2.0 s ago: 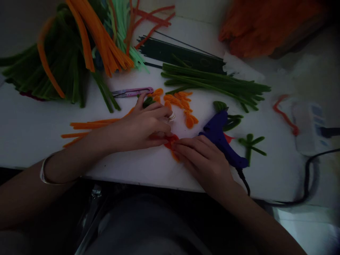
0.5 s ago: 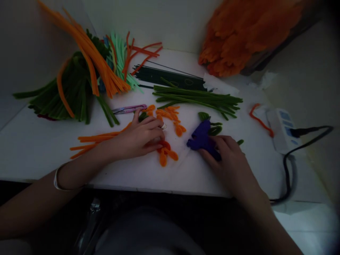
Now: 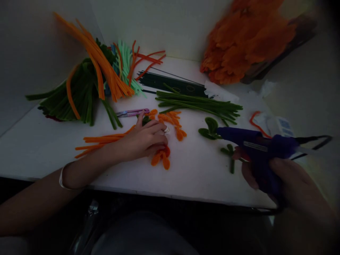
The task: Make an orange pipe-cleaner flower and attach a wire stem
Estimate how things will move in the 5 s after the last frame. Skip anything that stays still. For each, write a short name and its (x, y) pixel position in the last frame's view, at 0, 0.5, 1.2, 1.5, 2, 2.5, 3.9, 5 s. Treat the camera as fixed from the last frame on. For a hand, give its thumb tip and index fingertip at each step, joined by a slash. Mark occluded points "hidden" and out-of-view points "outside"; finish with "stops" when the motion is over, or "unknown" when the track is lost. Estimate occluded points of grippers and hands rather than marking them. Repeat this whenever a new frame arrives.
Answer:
blue hot glue gun: (261, 151) (256, 158) outside (270, 167) (238, 168) (212, 169) (218, 171) (213, 169)
left hand: (164, 144)/(163, 146) (188, 141)/(190, 129) (204, 116)/(206, 105) (163, 142)/(163, 139) (165, 148)/(165, 147) (164, 146)/(164, 146) (162, 149)/(169, 147) (160, 149)/(166, 148)
right hand: (263, 153)/(241, 160) (270, 157)/(237, 167) outside/(300, 158) (289, 179)/(238, 170) unknown

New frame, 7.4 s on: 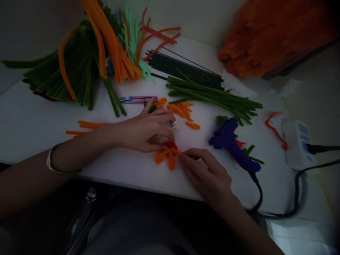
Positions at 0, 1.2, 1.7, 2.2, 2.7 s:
right hand: (185, 162)/(180, 158) (184, 165)/(178, 160) (186, 169)/(176, 159) stops

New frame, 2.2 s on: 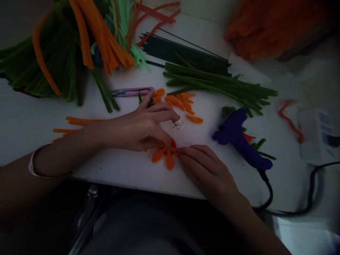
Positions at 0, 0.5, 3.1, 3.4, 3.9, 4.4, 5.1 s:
blue hot glue gun: (236, 133) (236, 133) (276, 167) (264, 162) (265, 160) outside outside
orange pipe-cleaner flower with red center: (168, 149) (168, 149) (168, 148) (169, 138) (169, 140) stops
green pipe-cleaner leaf: hidden hidden (243, 162) (233, 154) (217, 140) (225, 141) (225, 141)
left hand: (166, 143)/(168, 149) (167, 144)/(167, 146) (162, 142)/(171, 142) (166, 132)/(173, 128) (225, 146)/(210, 143) (242, 138)/(234, 127) (139, 134)/(146, 122)
right hand: (186, 165)/(175, 157) (188, 166)/(176, 157) (294, 177)/(236, 170) (277, 171)/(237, 173) (277, 171)/(235, 166) outside/(333, 166) unknown

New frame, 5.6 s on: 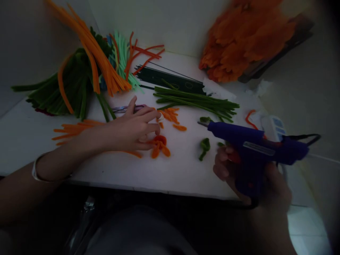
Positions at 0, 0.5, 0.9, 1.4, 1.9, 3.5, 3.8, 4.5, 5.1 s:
blue hot glue gun: (255, 150) (225, 155) (205, 159) (205, 159) (204, 158) (212, 163) (212, 164) (208, 163) (227, 145)
left hand: (153, 143)/(152, 136) (157, 144)/(161, 140) (160, 144)/(162, 140) (160, 146)/(163, 141) stops

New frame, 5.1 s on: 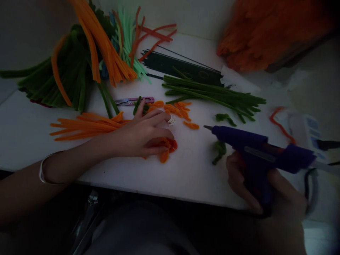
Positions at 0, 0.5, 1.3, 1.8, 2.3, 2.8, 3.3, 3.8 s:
blue hot glue gun: (259, 154) (285, 160) hidden hidden (227, 140) stops
orange pipe-cleaner petal: (191, 125) (191, 125) (191, 125) (192, 133) (178, 142) (175, 146) stops
left hand: (167, 147)/(171, 142) (167, 144)/(171, 137) (166, 144)/(166, 138) (166, 146)/(165, 140) (166, 141)/(164, 135) (164, 141)/(163, 136) stops
right hand: (270, 168)/(235, 162) (267, 170)/(261, 152) (208, 131)/(204, 125) (197, 133)/(198, 133) (184, 148)/(180, 146) (182, 152)/(177, 150) stops

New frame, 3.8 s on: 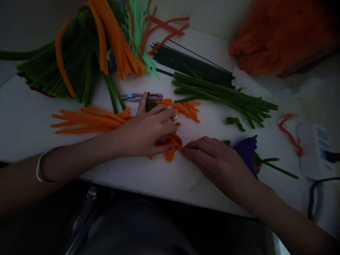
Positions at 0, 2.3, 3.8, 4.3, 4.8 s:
blue hot glue gun: (246, 149) hidden (246, 147) (244, 143) (245, 142)
orange pipe-cleaner petal: (183, 149) (189, 157) stops
left hand: (172, 142)/(168, 137) (169, 108)/(172, 105) (174, 99)/(171, 99) (171, 101)/(169, 100) (171, 101)/(168, 101)

